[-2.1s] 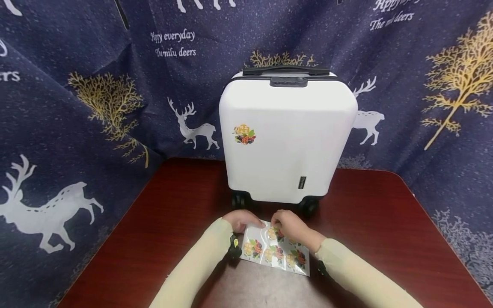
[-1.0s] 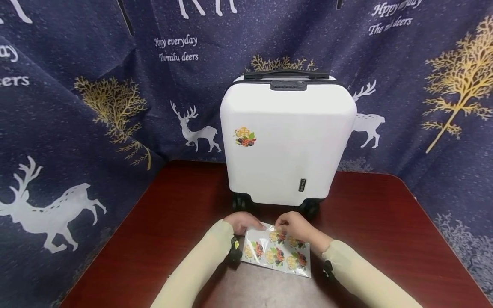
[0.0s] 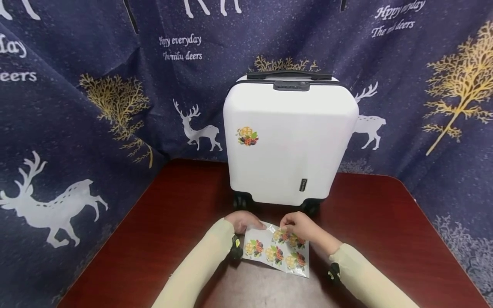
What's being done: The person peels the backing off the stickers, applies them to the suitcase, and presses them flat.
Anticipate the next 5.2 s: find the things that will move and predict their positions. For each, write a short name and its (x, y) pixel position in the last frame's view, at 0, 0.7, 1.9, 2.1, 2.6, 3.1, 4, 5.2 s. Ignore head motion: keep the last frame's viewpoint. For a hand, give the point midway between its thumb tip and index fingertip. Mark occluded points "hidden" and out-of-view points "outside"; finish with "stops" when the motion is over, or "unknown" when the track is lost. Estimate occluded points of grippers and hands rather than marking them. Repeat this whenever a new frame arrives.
colorful fruit sticker: (282, 235) (285, 232) (282, 211) (282, 209) (282, 199) (281, 188) (282, 169) (281, 148)
right hand: (281, 230) (285, 225) (287, 206) (288, 204) (288, 194) (288, 184) (289, 168) (289, 146)

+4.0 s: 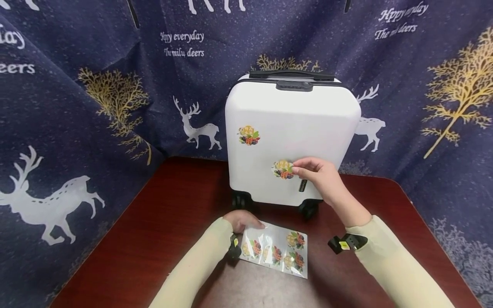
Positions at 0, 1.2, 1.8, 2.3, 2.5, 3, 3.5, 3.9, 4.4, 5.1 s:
colorful fruit sticker: (283, 169) (283, 148) (284, 143) (286, 141) stops
right hand: (291, 169) (291, 146) (295, 141) (295, 138) (296, 137) (296, 135) (296, 134) (297, 134) (297, 134) (298, 139)

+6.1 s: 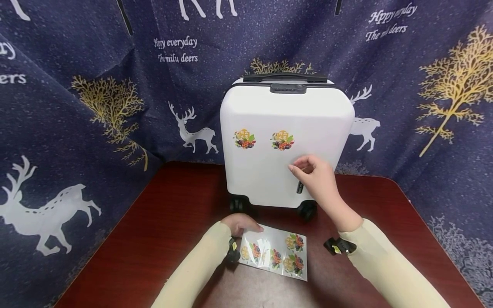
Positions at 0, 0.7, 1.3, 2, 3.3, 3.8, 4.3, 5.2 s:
right hand: (292, 167) (293, 184) (292, 198) (292, 214) (293, 236) stops

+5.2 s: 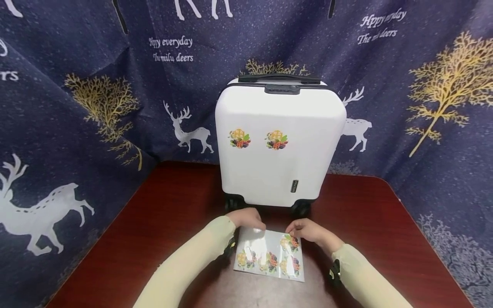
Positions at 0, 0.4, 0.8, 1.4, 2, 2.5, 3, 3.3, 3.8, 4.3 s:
left hand: (260, 233) (277, 233) (279, 235) (279, 238) (278, 236) stops

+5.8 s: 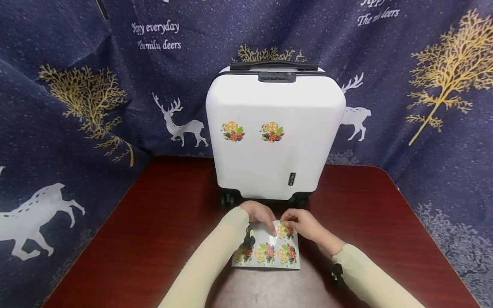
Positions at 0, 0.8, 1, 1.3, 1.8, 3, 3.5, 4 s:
right hand: (283, 223) (276, 232) (276, 232) (278, 233) (280, 233) (283, 234) (285, 232) (287, 232)

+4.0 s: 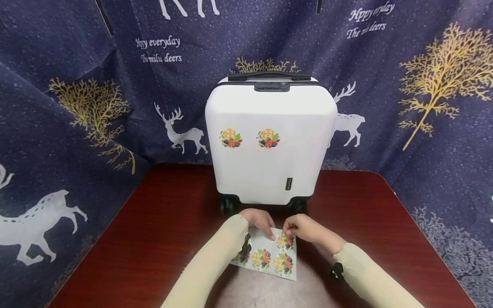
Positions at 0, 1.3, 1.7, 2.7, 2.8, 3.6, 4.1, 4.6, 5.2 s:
colorful fruit sticker: (286, 241) (289, 240) (290, 240) (292, 216) (293, 212) (297, 192) (299, 179) (302, 172) (302, 162)
right hand: (285, 235) (289, 236) (291, 233) (297, 213) (299, 208) (303, 188) (307, 174) (309, 168) (310, 158)

